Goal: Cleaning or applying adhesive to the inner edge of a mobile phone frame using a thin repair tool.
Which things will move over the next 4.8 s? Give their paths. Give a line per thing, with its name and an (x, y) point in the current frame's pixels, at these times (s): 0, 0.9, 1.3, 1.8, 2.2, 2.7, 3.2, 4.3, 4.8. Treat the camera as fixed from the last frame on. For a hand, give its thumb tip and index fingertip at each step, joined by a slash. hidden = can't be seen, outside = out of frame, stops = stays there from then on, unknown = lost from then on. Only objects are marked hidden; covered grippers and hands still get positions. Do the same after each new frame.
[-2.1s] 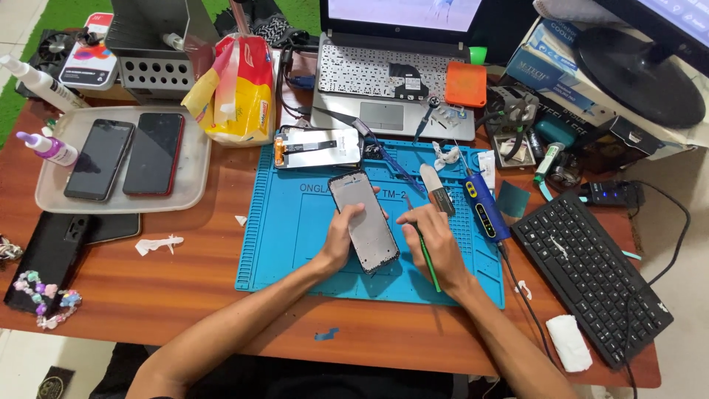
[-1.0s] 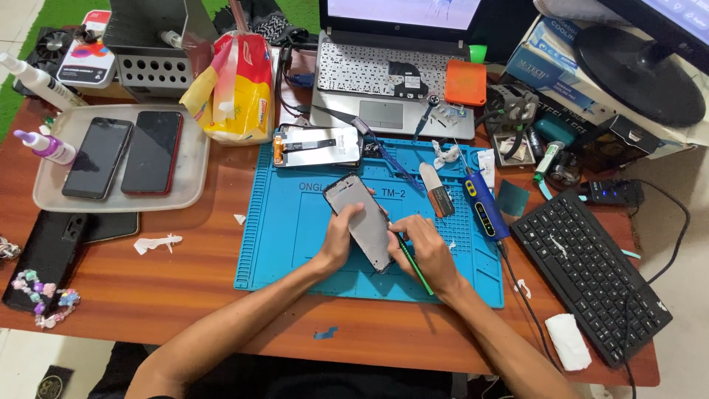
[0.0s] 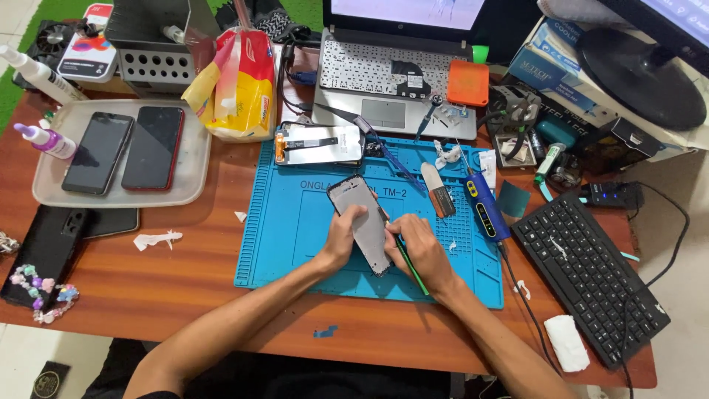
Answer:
left hand: (373, 196)/(383, 200) (374, 200)/(380, 197) (358, 205)/(366, 208) (369, 200)/(377, 203) (368, 205)/(373, 207) (371, 199)/(371, 214) (370, 199)/(365, 217) (377, 200)/(363, 219) (372, 194)/(379, 200)
right hand: (385, 231)/(389, 235) (387, 237)/(393, 240) (390, 240)/(396, 244) (386, 232)/(389, 236) (385, 229)/(389, 231) (385, 228)/(388, 229) (384, 225)/(386, 227) (385, 227)/(388, 228) (396, 224)/(398, 220)

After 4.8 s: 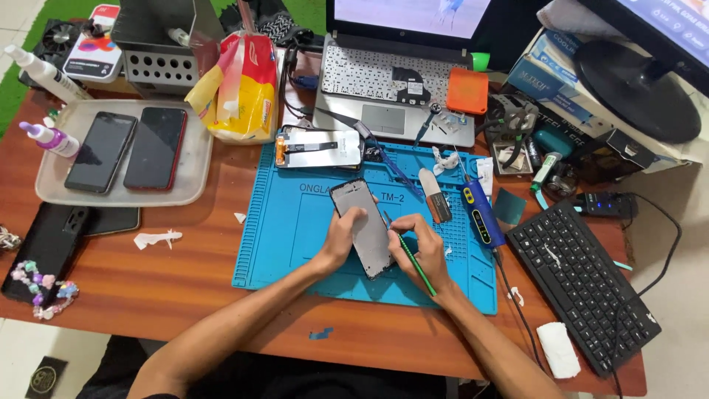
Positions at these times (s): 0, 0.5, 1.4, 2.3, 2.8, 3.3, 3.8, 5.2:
left hand: (370, 200)/(377, 206) (366, 203)/(369, 214) (373, 205)/(350, 209) (378, 206)/(372, 220) (367, 203)/(375, 200) (371, 205)/(375, 206) (374, 209)/(377, 203) (375, 217)/(379, 214)

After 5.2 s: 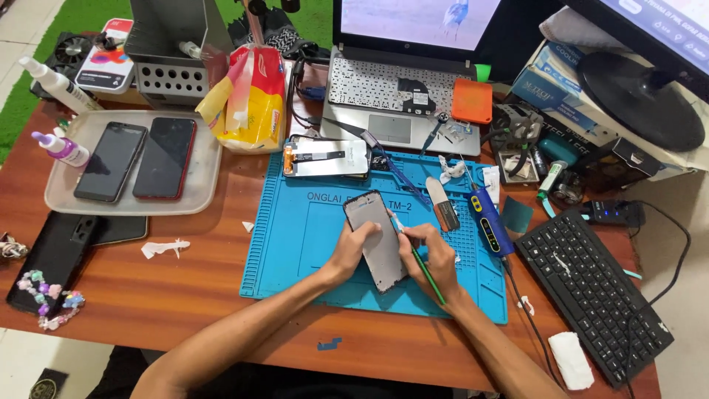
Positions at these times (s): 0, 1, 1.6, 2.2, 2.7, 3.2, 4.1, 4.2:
left hand: (385, 225)/(388, 222) (379, 222)/(377, 185) (378, 222)/(379, 190) (377, 225)/(381, 193) (377, 220)/(377, 187) (374, 222)/(377, 193) stops
right hand: (400, 236)/(404, 233) (395, 244)/(396, 242) (392, 242)/(393, 246) (392, 240)/(393, 242) (395, 247)/(396, 250) stops

